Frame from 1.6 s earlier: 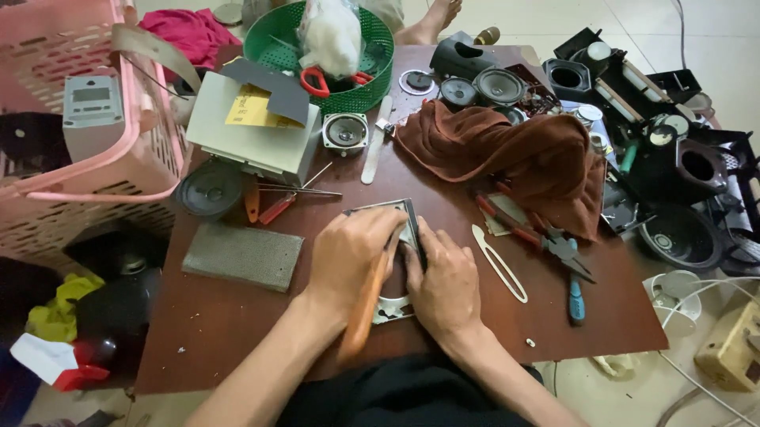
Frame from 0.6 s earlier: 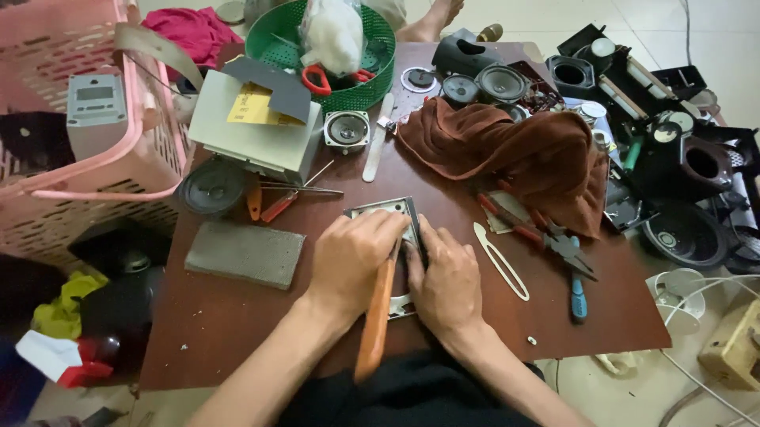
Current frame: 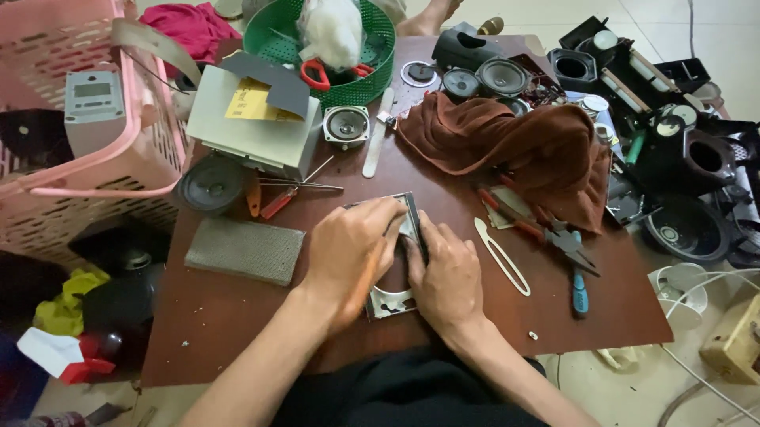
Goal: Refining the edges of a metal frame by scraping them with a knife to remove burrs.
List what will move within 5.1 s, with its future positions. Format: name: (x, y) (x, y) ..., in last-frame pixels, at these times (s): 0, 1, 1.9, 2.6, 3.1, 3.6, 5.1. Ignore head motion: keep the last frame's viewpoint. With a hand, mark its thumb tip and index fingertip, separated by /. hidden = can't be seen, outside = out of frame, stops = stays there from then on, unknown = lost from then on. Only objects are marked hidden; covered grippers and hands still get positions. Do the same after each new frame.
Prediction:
wooden-handled knife: (368, 270) (370, 262) (331, 232) (323, 214) (322, 221) (333, 249) (285, 200)
rectangular metal frame with round cutout: (392, 255) (391, 254) (388, 256) (387, 257) (387, 256) (388, 255) (403, 266)
left hand: (398, 221)/(404, 216) (393, 213)/(398, 207) (386, 211)/(393, 208) (388, 208)/(397, 206) (388, 209)/(399, 208) (393, 216)/(401, 213) (344, 257)/(356, 239)
right hand: (404, 244)/(417, 213) (403, 244)/(415, 212) (404, 244)/(414, 213) (403, 244)/(415, 214) (403, 242)/(414, 212) (403, 242)/(416, 211) (420, 246)/(430, 227)

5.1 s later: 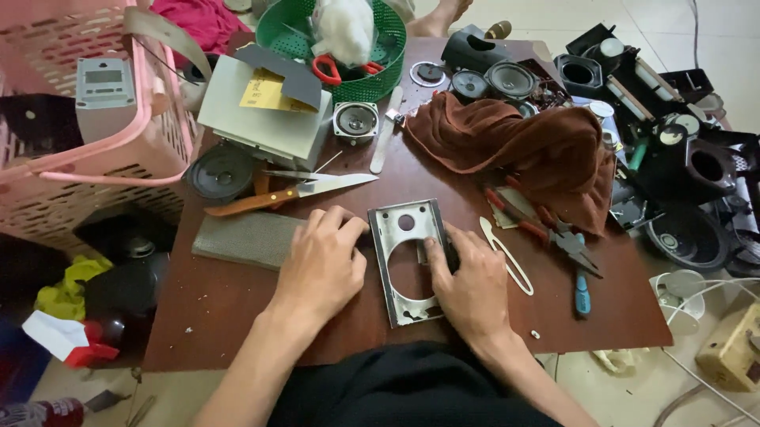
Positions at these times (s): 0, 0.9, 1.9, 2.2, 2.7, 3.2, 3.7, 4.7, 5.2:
left hand: (352, 251)/(364, 234) (413, 221)/(408, 216) (410, 218)/(411, 217) (415, 224)/(417, 217) (393, 217)/(398, 215) (399, 217)/(402, 215) (401, 217)/(408, 213) (397, 211)/(400, 207) (405, 210)/(401, 206)
right hand: (428, 242)/(438, 224) (417, 244)/(428, 224) (417, 243)/(427, 226) (414, 240)/(426, 222) (412, 241)/(423, 222) (410, 241)/(424, 222) (410, 243)/(421, 223) (411, 240)/(425, 222) (426, 239)/(428, 226)

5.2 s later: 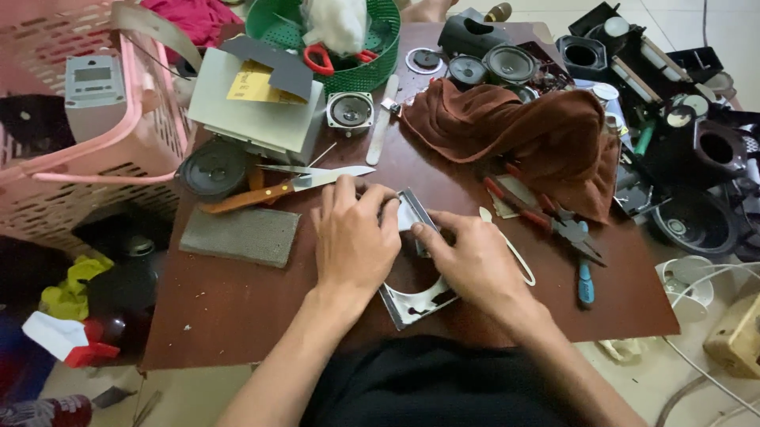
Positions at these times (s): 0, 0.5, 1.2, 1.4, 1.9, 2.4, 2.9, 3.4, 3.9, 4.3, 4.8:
rectangular metal frame with round cutout: (411, 257) (447, 199) (436, 183) (435, 182) (435, 181) (435, 181) (436, 179) stops
left hand: (395, 204)/(392, 200) (386, 209)/(389, 207) (372, 216)/(383, 212) (372, 213)/(383, 208) (379, 222)/(386, 218) (376, 212)/(384, 209) (386, 226)/(392, 223) (386, 228)/(394, 222) (381, 220)/(394, 213) (379, 218)/(392, 208) (389, 230)/(402, 224)
right hand: (417, 233)/(420, 220) (432, 239)/(455, 202) (424, 227)/(433, 216) (421, 227)/(428, 217) (421, 225)/(431, 215) (420, 226)/(429, 216) (423, 222)/(431, 213) stops

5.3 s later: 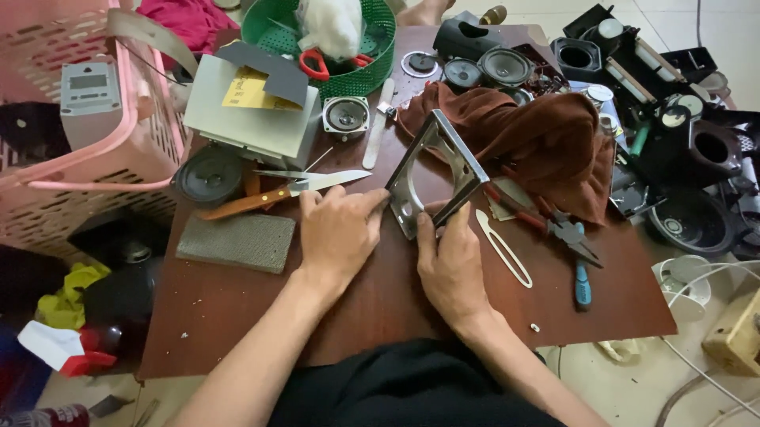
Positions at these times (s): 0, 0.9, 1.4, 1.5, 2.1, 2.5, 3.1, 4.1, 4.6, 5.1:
rectangular metal frame with round cutout: (435, 176) (437, 192) (431, 194) (430, 194) (426, 201) (410, 233) (404, 232) (404, 235) (403, 237) (405, 228)
left hand: (375, 207)/(385, 199) (375, 203)/(382, 200) (368, 204)/(374, 202) (368, 205)/(377, 202) (365, 202)/(375, 199) (369, 201)/(370, 199) (386, 195)/(381, 191) (386, 187)/(392, 189) (406, 211)/(410, 206) (339, 231)/(339, 225)
right hand: (421, 219)/(429, 211) (417, 211)/(416, 207) (412, 225)/(406, 235) (413, 224)/(408, 236) (401, 241)/(404, 268) (427, 229)/(419, 229) (381, 262)/(426, 200) (388, 267)/(423, 208) (386, 266)/(425, 210) (377, 254)/(439, 193)

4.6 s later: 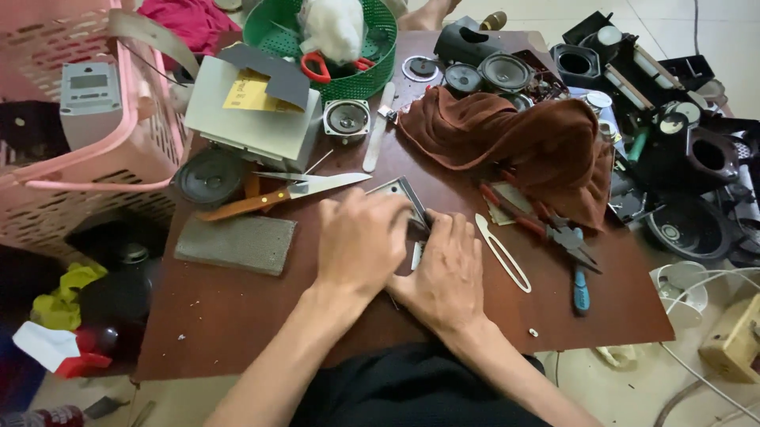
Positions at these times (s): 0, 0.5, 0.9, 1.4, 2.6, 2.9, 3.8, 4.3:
wooden-handled knife: (284, 195) (284, 195) (285, 193) (285, 207) (325, 187) (328, 192) (328, 210) (341, 234)
left hand: (407, 215)/(411, 209) (340, 233)/(340, 227) (323, 206)/(325, 189) (324, 203)/(341, 186) (400, 183)/(401, 187) (394, 182)/(395, 188) stops
right hand: (387, 269)/(426, 214) (378, 257)/(441, 197) (385, 250)/(443, 201) (419, 223)/(444, 192) (377, 261)/(430, 188) (376, 274)/(420, 193) stops

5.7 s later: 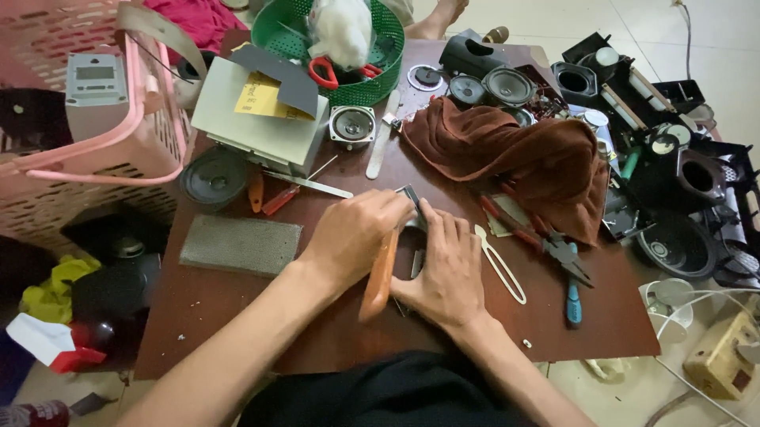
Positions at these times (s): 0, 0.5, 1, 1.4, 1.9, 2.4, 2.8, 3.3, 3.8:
wooden-handled knife: (386, 259) (394, 273) (409, 284) (438, 296) (430, 293) (427, 287) stops
rectangular metal frame with round cutout: (407, 243) (408, 242) (401, 241) (393, 221) stops
left hand: (404, 214)/(402, 216) (397, 219)/(404, 219) (397, 218)/(413, 207) (418, 227)/(425, 222) (416, 223)/(422, 218) (406, 224)/(422, 212) (400, 228)/(420, 212) (400, 235)/(419, 213) (397, 234)/(421, 213)
right hand: (383, 275)/(424, 197) (387, 272)/(423, 198) (382, 277)/(427, 200) (417, 256)/(429, 205) (404, 258)/(427, 204) (408, 265)/(432, 211) (398, 270)/(430, 202) (412, 274)/(430, 201) (425, 265)/(429, 195)

